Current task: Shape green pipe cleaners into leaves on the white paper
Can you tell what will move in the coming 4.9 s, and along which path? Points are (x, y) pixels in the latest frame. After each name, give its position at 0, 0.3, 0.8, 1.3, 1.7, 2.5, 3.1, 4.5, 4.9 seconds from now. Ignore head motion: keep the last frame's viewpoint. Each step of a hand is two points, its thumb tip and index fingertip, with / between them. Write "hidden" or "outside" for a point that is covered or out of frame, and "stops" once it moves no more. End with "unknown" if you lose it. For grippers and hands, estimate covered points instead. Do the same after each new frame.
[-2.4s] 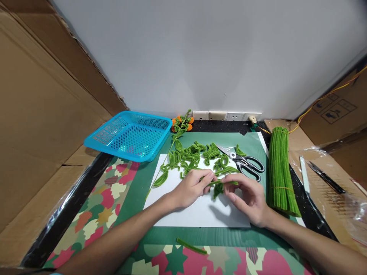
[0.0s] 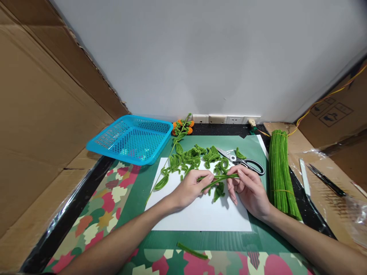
right hand: (237, 171)/(230, 177) (236, 171)/(226, 177) (238, 170)/(225, 175) (237, 172)/(225, 173) (236, 171)/(226, 173) (234, 171)/(224, 174) (229, 172)/(224, 175) (232, 170)/(226, 175) (231, 170)/(226, 175)

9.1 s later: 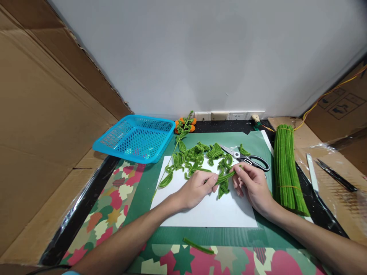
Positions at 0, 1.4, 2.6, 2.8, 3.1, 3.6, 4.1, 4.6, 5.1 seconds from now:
right hand: (234, 166)/(232, 175) (233, 167)/(231, 176) (231, 169)/(229, 179) (231, 169)/(230, 179) (231, 169)/(229, 179) (231, 169)/(229, 179) (231, 171)/(228, 179) stops

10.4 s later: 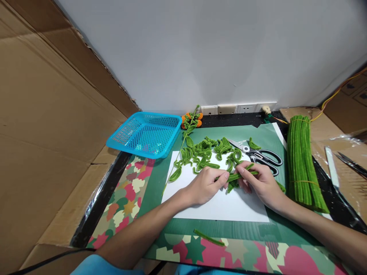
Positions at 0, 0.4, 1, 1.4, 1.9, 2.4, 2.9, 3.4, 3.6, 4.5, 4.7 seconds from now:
right hand: (237, 168)/(239, 178) (237, 168)/(238, 178) (237, 168)/(238, 178) (237, 169)/(240, 180) (237, 169)/(240, 180) (237, 169)/(240, 180) (239, 171)/(238, 179) (241, 173)/(235, 173) (242, 173)/(235, 170) (240, 175)/(237, 173) (241, 167)/(238, 162)

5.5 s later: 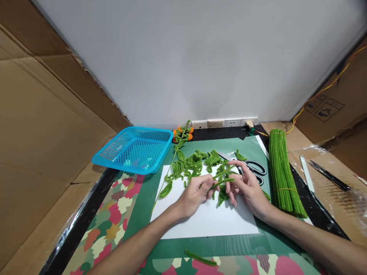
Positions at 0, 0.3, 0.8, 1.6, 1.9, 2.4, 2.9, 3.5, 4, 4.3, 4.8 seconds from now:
small bunch of green pipe cleaner pieces: (222, 177) (224, 181) (227, 188) stops
left hand: (214, 178)/(215, 192) (219, 183)/(213, 200) (223, 191)/(218, 206) (224, 191)/(223, 203) (224, 192)/(223, 203) (224, 194)/(222, 205) (224, 195)/(221, 205) stops
right hand: (229, 175)/(225, 168) (221, 194)/(221, 196) (226, 184)/(223, 194) (227, 182)/(225, 191) (226, 183)/(230, 198) (224, 186)/(225, 197) stops

